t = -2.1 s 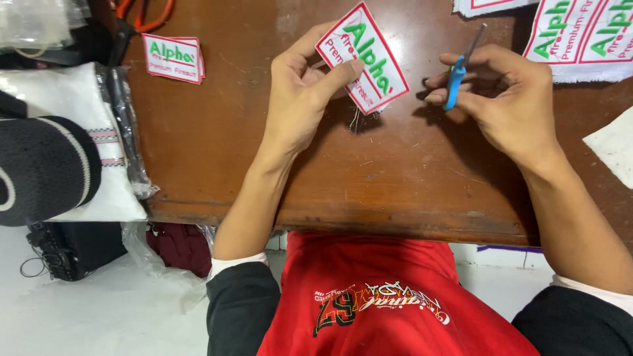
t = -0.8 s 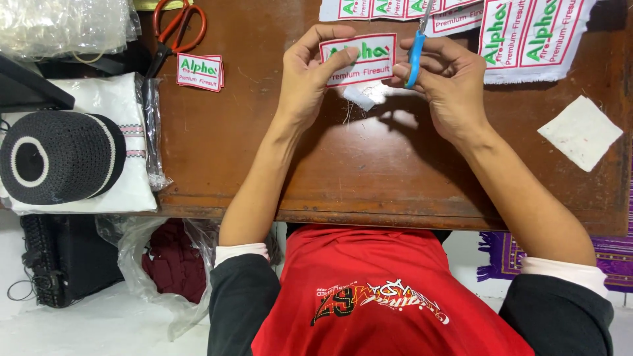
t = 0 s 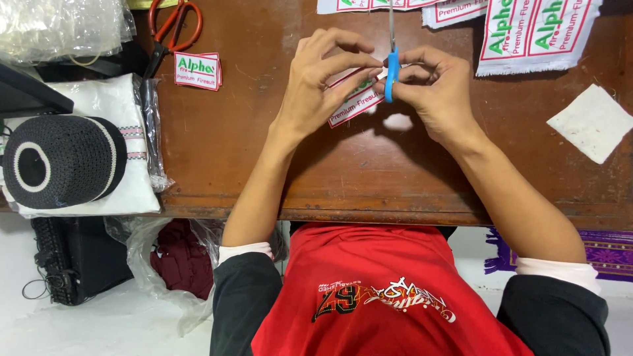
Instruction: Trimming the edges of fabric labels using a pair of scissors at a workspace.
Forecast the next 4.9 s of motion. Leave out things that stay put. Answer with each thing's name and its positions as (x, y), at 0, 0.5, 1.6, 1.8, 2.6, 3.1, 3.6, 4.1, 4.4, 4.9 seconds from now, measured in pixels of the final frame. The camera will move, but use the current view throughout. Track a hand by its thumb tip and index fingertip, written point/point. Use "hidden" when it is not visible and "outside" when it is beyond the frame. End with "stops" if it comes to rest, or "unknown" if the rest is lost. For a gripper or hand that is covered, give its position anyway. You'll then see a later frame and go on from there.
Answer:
Alpha fabric label with red border: (356, 97) (361, 89) (349, 57) (349, 56) (374, 72) (396, 56) (376, 80) (384, 78) (383, 85) (384, 85)
blue-handled scissors: (393, 57) (409, 50) (384, 80) (385, 79) (428, 38) (444, 33) (421, 45) (428, 40) stops
left hand: (374, 74)/(378, 64) (370, 66)/(369, 69) (343, 34)/(346, 39) (342, 35)/(346, 37) (371, 56)/(374, 55) (359, 72)/(349, 82) (386, 76)/(383, 47) (386, 70)/(391, 52) (382, 64)/(381, 54) (388, 71)/(388, 45)
right hand: (375, 88)/(387, 64) (385, 77)/(401, 58) (386, 99)/(373, 99) (388, 99)/(374, 97) (395, 67)/(422, 44) (417, 44)/(442, 22) (396, 70)/(421, 47) (402, 67)/(420, 50) stops

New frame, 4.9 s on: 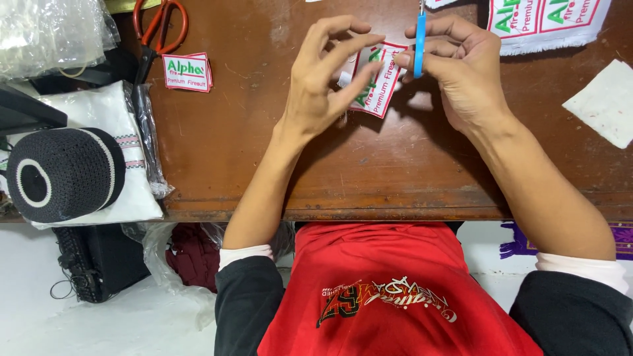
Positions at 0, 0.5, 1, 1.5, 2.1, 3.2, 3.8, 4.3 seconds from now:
Alpha fabric label with red border: (376, 79) (381, 86) (386, 84) (386, 83) (361, 66) (353, 56) (353, 55) (352, 51)
blue-handled scissors: (421, 24) (418, 28) (425, 20) (425, 25) (413, 35) (378, 78) stops
left hand: (379, 65)/(377, 37) (382, 65)/(377, 60) (373, 60)/(376, 51) (372, 56)/(370, 63) (350, 46)/(350, 49) (333, 33)/(337, 38) (335, 35)/(337, 35) (328, 29)/(335, 31)
right hand: (396, 59)/(414, 36) (391, 60)/(405, 37) (400, 50)/(412, 31) (400, 49)/(424, 24) (390, 61)/(415, 35) (384, 99)/(372, 104) (387, 94)/(369, 99) (378, 96)/(364, 99)

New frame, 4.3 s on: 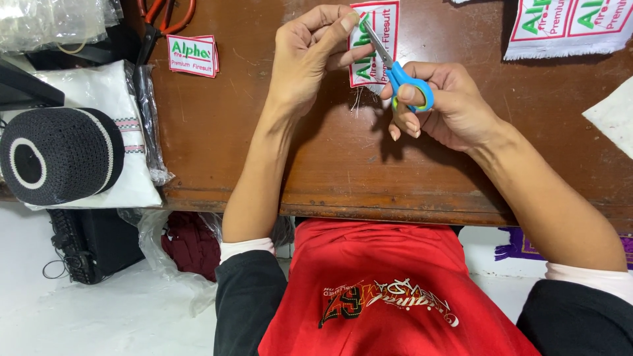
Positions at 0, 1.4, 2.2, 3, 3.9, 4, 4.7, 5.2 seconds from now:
Alpha fabric label with red border: (374, 44) (374, 43) (374, 42) (404, 50) (406, 57) (399, 62) (387, 80) (399, 85)
blue-handled scissors: (397, 74) (399, 77) (397, 76) (457, 16) (465, 17) (456, 25) (438, 42) (451, 33)
left hand: (351, 19)/(358, 22) (348, 20)/(357, 23) (348, 18)/(353, 27) (370, 39)/(373, 39) (311, 320)/(311, 310) (276, 338)/(275, 320) (408, 78)/(406, 30) (404, 64)/(399, 45)
right hand: (399, 94)/(383, 96) (409, 88)/(382, 101) (406, 95)/(383, 100) (419, 43)/(456, 22) (423, 50)/(462, 29) (416, 57)/(455, 35) (407, 71)/(441, 51) (416, 60)/(448, 42)

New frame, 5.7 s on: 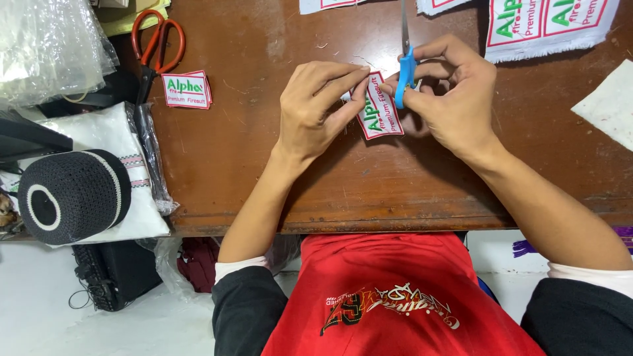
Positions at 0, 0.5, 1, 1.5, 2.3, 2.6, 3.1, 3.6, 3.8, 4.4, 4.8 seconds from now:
Alpha fabric label with red border: (377, 106) (377, 105) (365, 103) (349, 82) (349, 84) (348, 84) (347, 87) (352, 79) (362, 69) stops
blue-handled scissors: (407, 61) (408, 61) (409, 52) (377, 97) (379, 89) (378, 89) (379, 91) (383, 91) (372, 100) stops
left hand: (367, 82)/(367, 73) (363, 78)/(358, 73) (353, 81)/(347, 72) (330, 61)/(325, 57) (333, 63)/(329, 59) (331, 62)/(327, 58) (331, 62)/(325, 58) (328, 60)/(328, 53) stops
right hand: (384, 85)/(411, 60) (389, 83)/(411, 62) (383, 82)/(408, 59) (379, 124)/(377, 119) (382, 113)/(371, 110) (379, 110)/(368, 110) (388, 107)/(366, 113) (390, 113)/(371, 113) (380, 124)/(363, 125) (380, 116)/(360, 125) (375, 120)/(357, 124)

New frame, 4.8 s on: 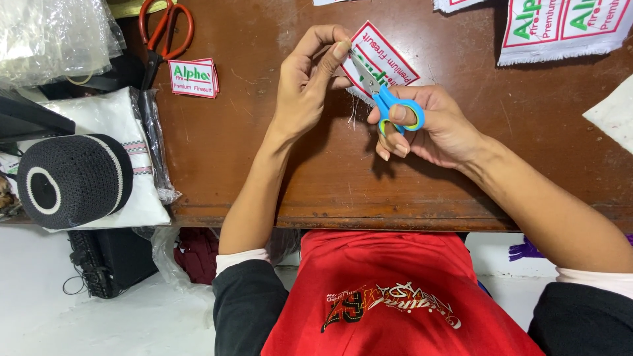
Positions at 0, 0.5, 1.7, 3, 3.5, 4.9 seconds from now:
Alpha fabric label with red border: (379, 64) (378, 63) (404, 65) (398, 99) (399, 94) (382, 75)
blue-handled scissors: (385, 97) (384, 97) (443, 40) (415, 65) (422, 59) (391, 94)
left hand: (345, 47)/(349, 45) (345, 47)/(349, 46) (358, 71)/(351, 90) (380, 79)/(378, 72) (378, 82)/(378, 76) (348, 58)/(347, 57)
right hand: (390, 115)/(370, 119) (390, 114)/(371, 120) (408, 68)/(448, 43) (396, 87)/(420, 62) (395, 82)/(427, 57) (391, 118)/(386, 117)

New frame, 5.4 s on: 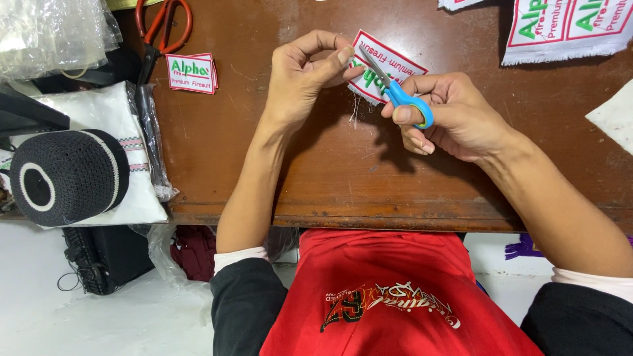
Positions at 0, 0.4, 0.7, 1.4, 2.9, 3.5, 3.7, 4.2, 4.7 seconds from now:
Alpha fabric label with red border: (386, 70) (386, 69) (389, 72) (412, 60) (374, 62) stops
blue-handled scissors: (395, 92) (404, 99) (459, 50) (458, 32) (399, 94) stops
left hand: (350, 52)/(350, 52) (348, 48)/(349, 47) (352, 55)/(355, 54) (357, 84)/(366, 74) (358, 62)/(355, 39) stops
right hand: (394, 117)/(389, 115) (403, 133)/(399, 121) (413, 69)/(460, 42) (422, 64)/(460, 31) (395, 127)/(396, 114) stops

